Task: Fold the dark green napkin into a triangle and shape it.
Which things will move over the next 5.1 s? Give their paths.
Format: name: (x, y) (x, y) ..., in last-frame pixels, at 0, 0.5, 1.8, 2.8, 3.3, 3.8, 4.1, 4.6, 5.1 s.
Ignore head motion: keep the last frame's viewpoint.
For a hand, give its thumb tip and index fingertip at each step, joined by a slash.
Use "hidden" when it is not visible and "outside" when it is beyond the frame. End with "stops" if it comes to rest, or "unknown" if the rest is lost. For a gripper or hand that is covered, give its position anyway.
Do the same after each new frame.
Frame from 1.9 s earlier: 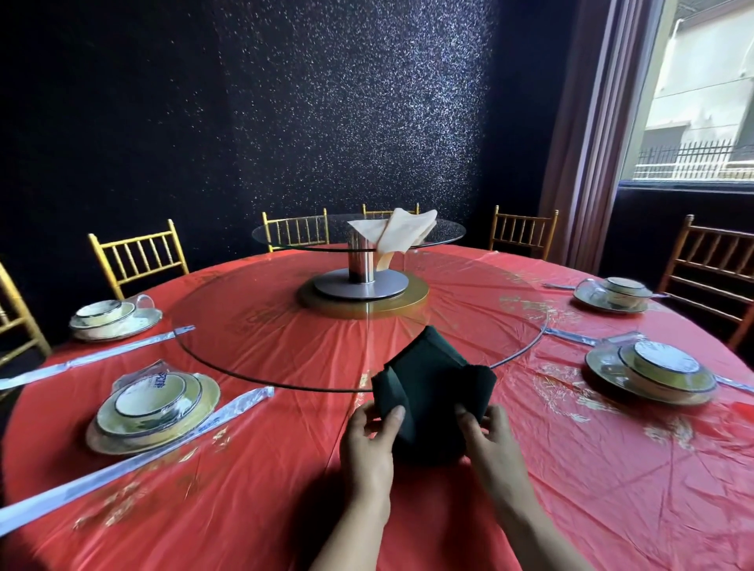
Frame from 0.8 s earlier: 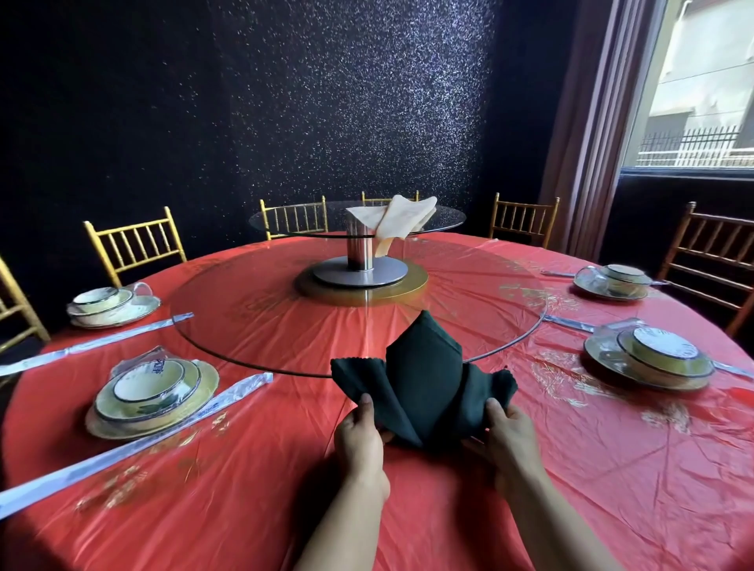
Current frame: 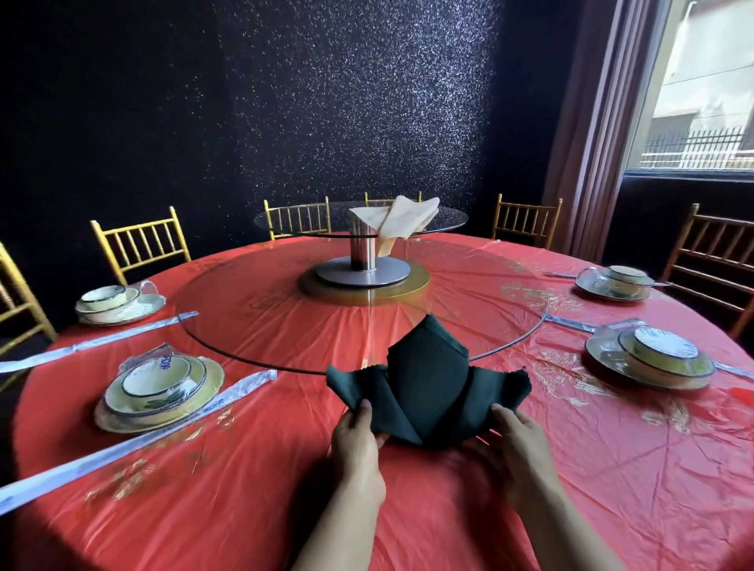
dark green cloth napkin: (429, 385) (428, 386) (430, 387) (432, 392) (414, 368) (279, 295) (221, 285) (207, 290) (206, 289)
left hand: (365, 400)/(375, 392) (387, 395)/(390, 390) (400, 401)/(383, 362) (412, 395)/(406, 365) (379, 372)/(385, 355) (255, 293)/(264, 280) (202, 282)/(216, 274) (189, 281)/(206, 275) (176, 283)/(189, 275)
right hand: (487, 406)/(474, 402) (479, 399)/(472, 394) (462, 416)/(476, 366) (448, 385)/(441, 380) (435, 367)/(429, 368) (293, 296)/(290, 305) (230, 282)/(229, 285) (206, 282)/(215, 281) (196, 292)/(210, 281)

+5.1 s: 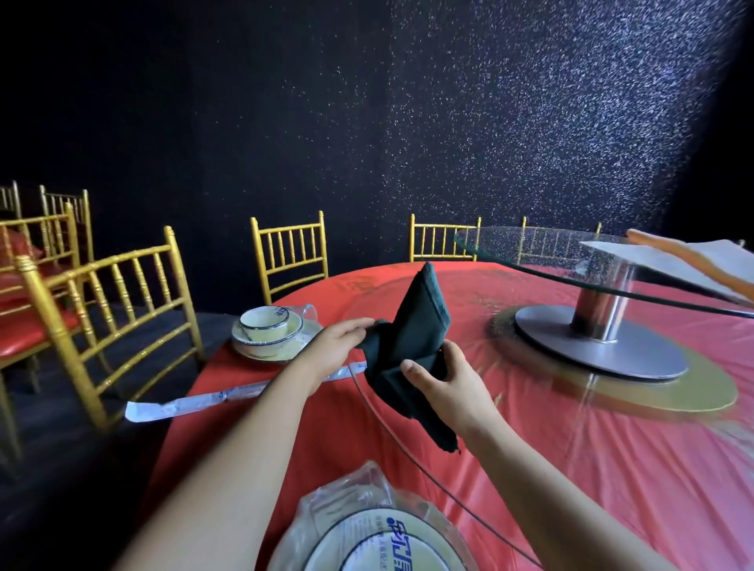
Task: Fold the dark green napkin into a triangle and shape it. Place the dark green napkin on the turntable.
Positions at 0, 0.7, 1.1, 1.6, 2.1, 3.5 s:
dark green cloth napkin: (412, 351) (394, 351) (389, 351) (386, 357) stops
beige cloth napkin: (689, 260) (689, 260) (689, 260) (689, 260) (689, 260) (689, 301)
left hand: (365, 329)/(378, 317) (361, 322)/(368, 316) (366, 324)/(385, 330) (352, 309)/(359, 302) (345, 300)/(356, 301) outside
right hand: (405, 358)/(419, 339) (402, 383)/(402, 345) (399, 388)/(400, 343) (390, 382)/(428, 335) (398, 381)/(437, 333) outside

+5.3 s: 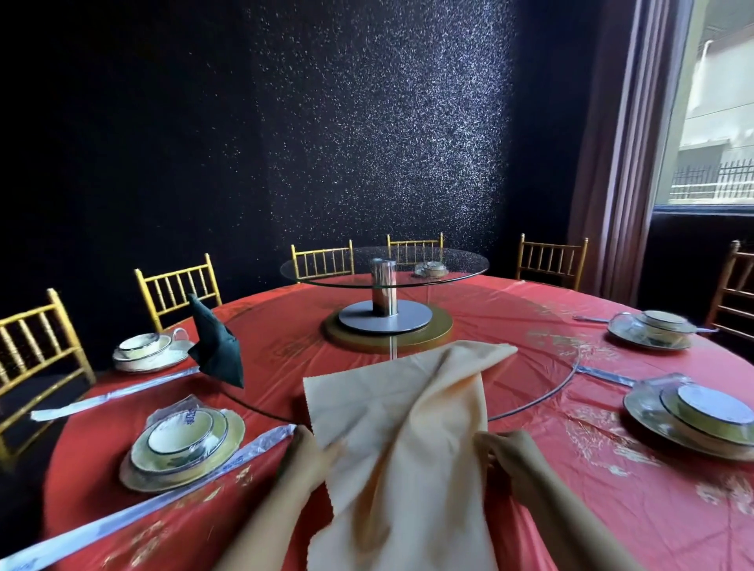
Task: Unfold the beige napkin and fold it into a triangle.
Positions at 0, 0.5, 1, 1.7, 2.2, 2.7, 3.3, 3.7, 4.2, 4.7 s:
beige cloth napkin: (406, 453) (451, 463) (430, 455) (441, 454) (444, 456) (446, 527) (448, 517) (453, 507) (448, 482) (444, 466)
right hand: (475, 444)/(474, 452) (691, 421)/(708, 439) (447, 380)/(445, 382) (552, 497)/(522, 456) outside/(559, 540) (531, 434)/(541, 421) (503, 438)/(498, 440) (517, 452)/(514, 423) (500, 407)/(498, 411) (459, 358)/(472, 377)

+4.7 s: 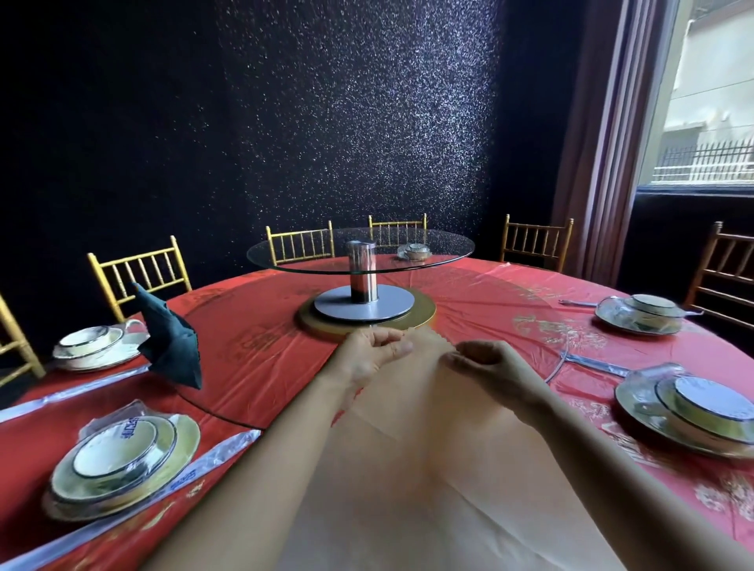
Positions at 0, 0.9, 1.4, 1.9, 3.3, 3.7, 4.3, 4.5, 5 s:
beige cloth napkin: (424, 477) (424, 479) (420, 485) (417, 492) (410, 501) (397, 490) (375, 511) (372, 516) (386, 515)
left hand: (415, 346)/(419, 341) (382, 337)/(374, 322) unknown
right hand: (441, 356)/(457, 378) (425, 326)/(429, 327) unknown

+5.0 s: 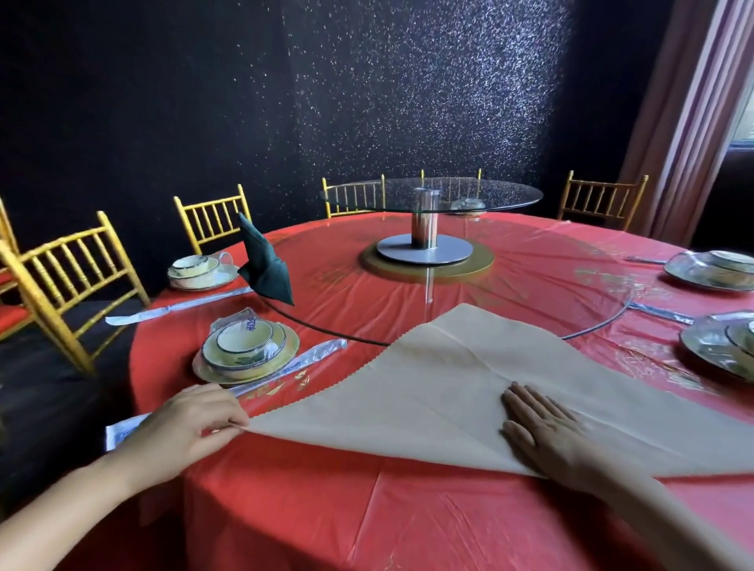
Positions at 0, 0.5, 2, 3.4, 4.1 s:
beige cloth napkin: (471, 392) (505, 383) (507, 378) (513, 436) (510, 436)
left hand: (254, 419)/(249, 431) (395, 301)/(389, 296) (462, 306)/(449, 299) (391, 365)/(387, 357) (417, 384)/(415, 379)
right hand: (523, 426)/(501, 378) (418, 395)/(428, 374) (478, 360)/(491, 361) (495, 447)/(507, 448) (473, 422)/(487, 436)

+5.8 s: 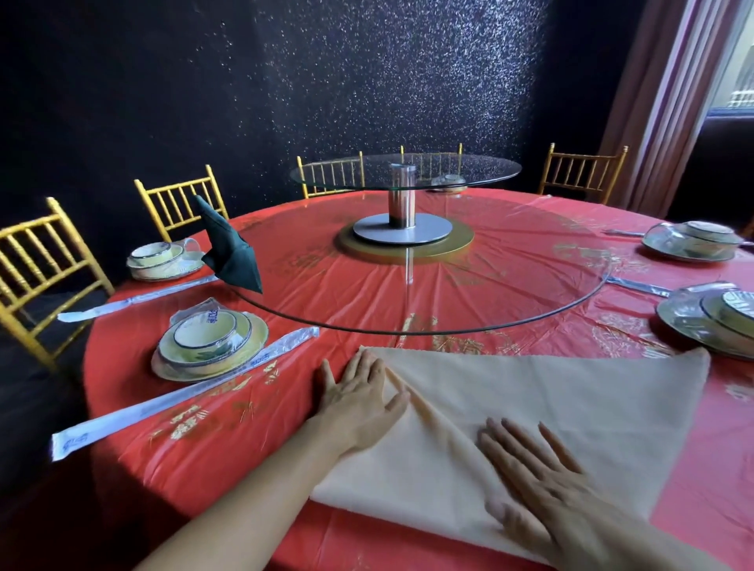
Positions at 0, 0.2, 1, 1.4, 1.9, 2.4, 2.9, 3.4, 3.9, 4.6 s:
beige cloth napkin: (495, 438) (500, 438) (501, 440) (497, 441) (494, 439) (500, 438) (502, 448) (505, 446) (474, 434) (438, 426)
left hand: (405, 388)/(377, 353) (401, 389)/(385, 353) (404, 387)/(386, 348) (482, 474)/(445, 392) (401, 448)/(377, 390) (401, 375)/(392, 358) (401, 381)/(383, 351) (401, 380)/(380, 350) (368, 360)/(382, 356) (363, 388)/(382, 395)

